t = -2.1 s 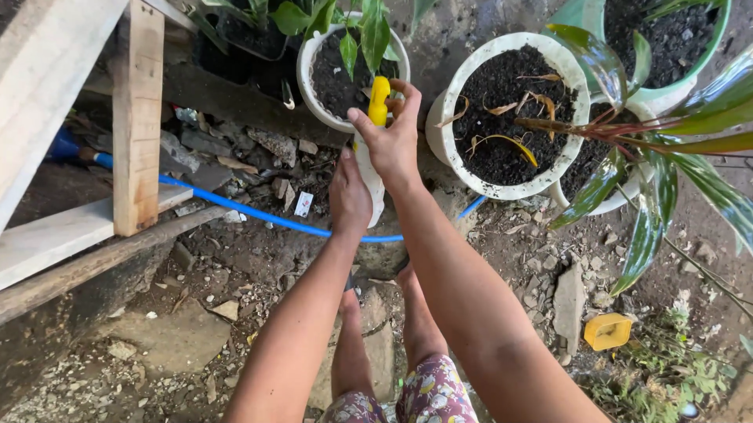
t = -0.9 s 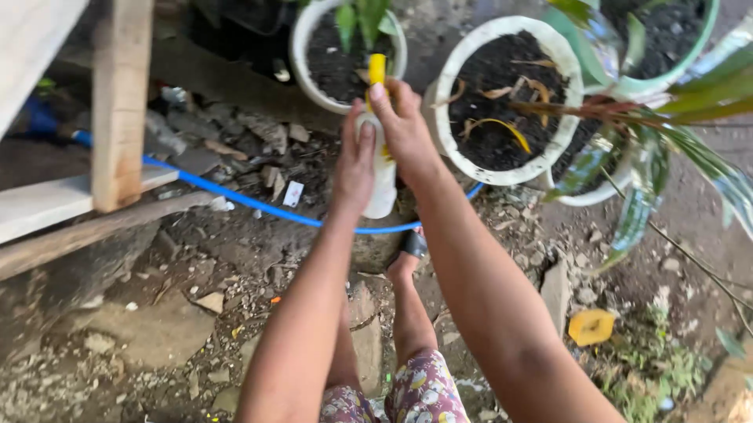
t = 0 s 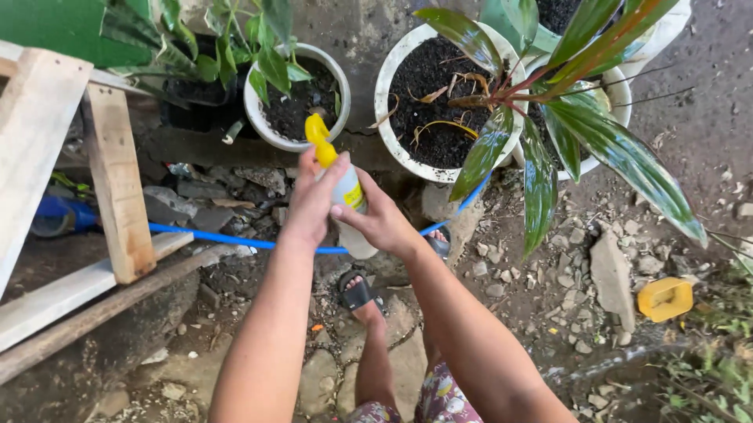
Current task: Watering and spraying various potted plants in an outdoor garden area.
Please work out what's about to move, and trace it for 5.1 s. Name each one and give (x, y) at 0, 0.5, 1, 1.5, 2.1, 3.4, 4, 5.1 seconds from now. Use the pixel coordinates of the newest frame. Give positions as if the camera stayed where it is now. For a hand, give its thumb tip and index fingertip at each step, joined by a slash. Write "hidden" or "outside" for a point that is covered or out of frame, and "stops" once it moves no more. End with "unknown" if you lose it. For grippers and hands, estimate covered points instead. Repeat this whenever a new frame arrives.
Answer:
white spray bottle with yellow nozzle: (344, 194) (338, 172) (335, 142) (332, 124) (294, 112) (355, 31) (338, 87) (344, 120)
left hand: (337, 158)/(332, 144) (331, 103)/(327, 110) (332, 85)/(320, 99) (344, 55)/(305, 32) outside/(254, 7) outside outside (246, 2)/outside
right hand: (332, 212)/(339, 166) (324, 179)/(331, 145) (326, 163)/(330, 118) (326, 152)/(313, 102) (283, 131)/(298, 66) outside (288, 57)/outside (305, 89)/(297, 61)

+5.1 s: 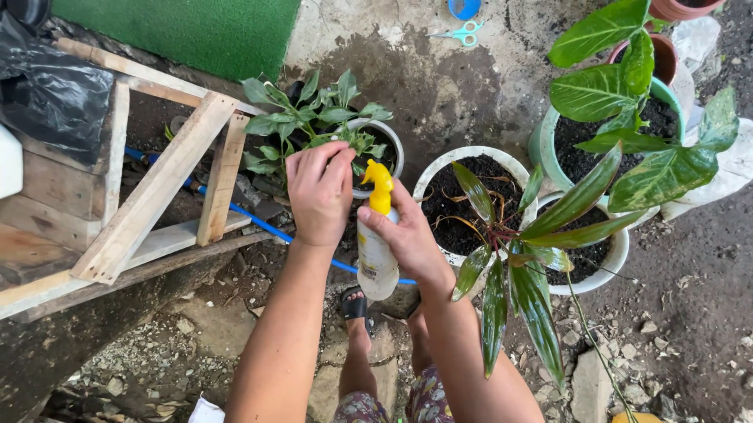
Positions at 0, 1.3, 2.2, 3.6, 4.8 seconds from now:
white spray bottle with yellow nozzle: (378, 235) (337, 218) (314, 209) (371, 218) (371, 219)
left hand: (347, 161)/(350, 150) (226, 65)/(200, 43) (266, 61)/(324, 73) (350, 214)/(377, 218) (352, 210)/(372, 227)
right hand: (361, 215)/(365, 188) (310, 177)/(324, 161) (285, 155)/(307, 147) (355, 182)/(389, 154) (360, 181)/(391, 165)

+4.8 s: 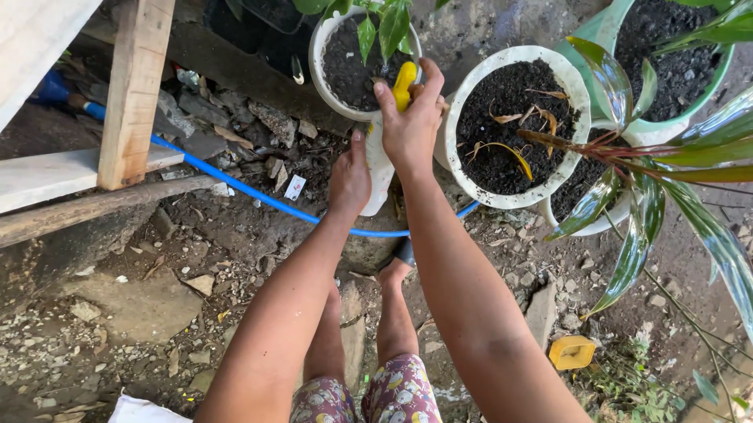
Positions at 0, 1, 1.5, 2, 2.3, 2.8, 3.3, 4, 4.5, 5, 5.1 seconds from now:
white spray bottle with yellow nozzle: (385, 143) (382, 147) (332, 138) (305, 143) (317, 179) (292, 169) (244, 104) (241, 111) (234, 112) (224, 113) (227, 119)
left hand: (357, 131)/(373, 159) (353, 141)/(377, 155) (301, 141)/(337, 138) (270, 148)/(313, 136) (282, 159)/(309, 156) (271, 65)/(278, 51) (230, 5)/outside (229, 27)/(247, 26) (191, 3)/(238, 32) (143, 6)/(201, 21) (145, 6)/(206, 23)
right hand: (381, 83)/(423, 62) (368, 91)/(386, 86) (298, 90)/(327, 64) (258, 97)/(297, 77) (283, 137)/(313, 133) (260, 126)/(287, 116) (211, 30)/(263, 27) (211, 42)/(260, 35) (199, 42)/(243, 48) (162, 53)/(196, 13) (174, 60)/(209, 37)

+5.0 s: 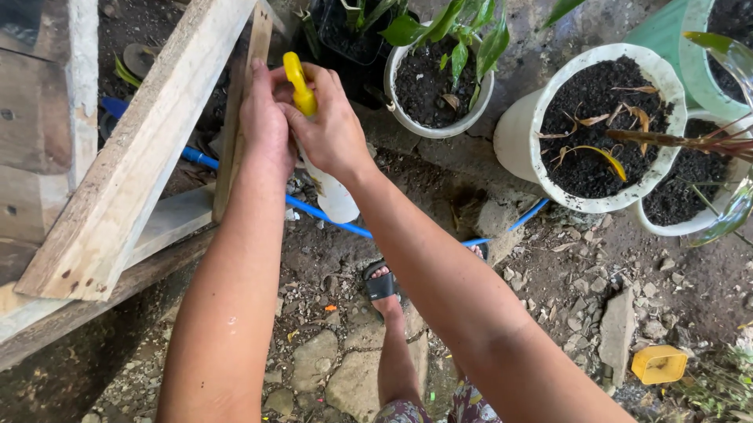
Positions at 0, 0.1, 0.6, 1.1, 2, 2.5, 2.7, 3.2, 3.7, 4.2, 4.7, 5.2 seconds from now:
white spray bottle with yellow nozzle: (321, 150) (328, 156) (395, 196) (425, 190) (648, 391) outside outside outside outside outside outside outside
left hand: (253, 65)/(296, 70) (256, 65)/(300, 71) (310, 74)/(350, 74) (338, 88)/(360, 84) (561, 349)/(564, 299) outside outside outside outside outside outside outside
right hand: (279, 105)/(304, 66) (286, 109)/(311, 84) (361, 165)/(396, 118) (396, 149)/(435, 99) (628, 353)/(669, 315) outside outside outside outside outside outside outside

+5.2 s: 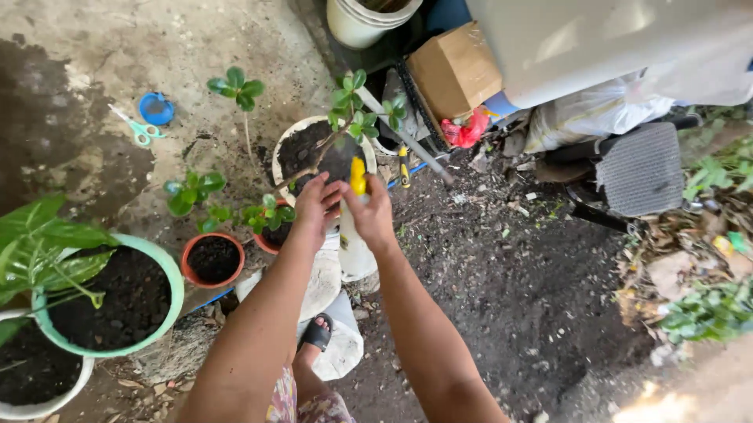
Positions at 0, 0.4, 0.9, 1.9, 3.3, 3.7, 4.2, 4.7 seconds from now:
white spray bottle with yellow nozzle: (356, 223) (364, 202) (295, 204) (358, 287) (160, 389) (202, 346) outside outside
left hand: (319, 180)/(328, 174) (331, 160)/(337, 151) (159, 130)/(181, 121) (294, 229)/(308, 223) (60, 336)/(65, 318) outside outside outside
right hand: (342, 188)/(357, 181) (340, 170)/(357, 150) (253, 161)/(280, 157) (321, 256)/(337, 235) (93, 410)/(99, 346) (156, 327)/(179, 255) outside outside

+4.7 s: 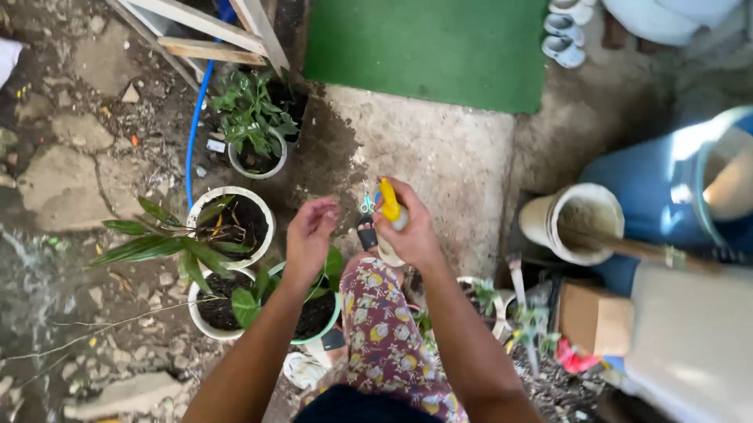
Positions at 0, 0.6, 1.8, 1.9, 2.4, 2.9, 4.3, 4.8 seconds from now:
white spray bottle with yellow nozzle: (391, 223) (493, 26) outside outside outside outside outside outside
left hand: (332, 215)/(332, 202) (351, 16)/(353, 11) outside outside outside outside outside outside
right hand: (376, 216)/(383, 179) (467, 19)/outside outside outside outside outside outside outside

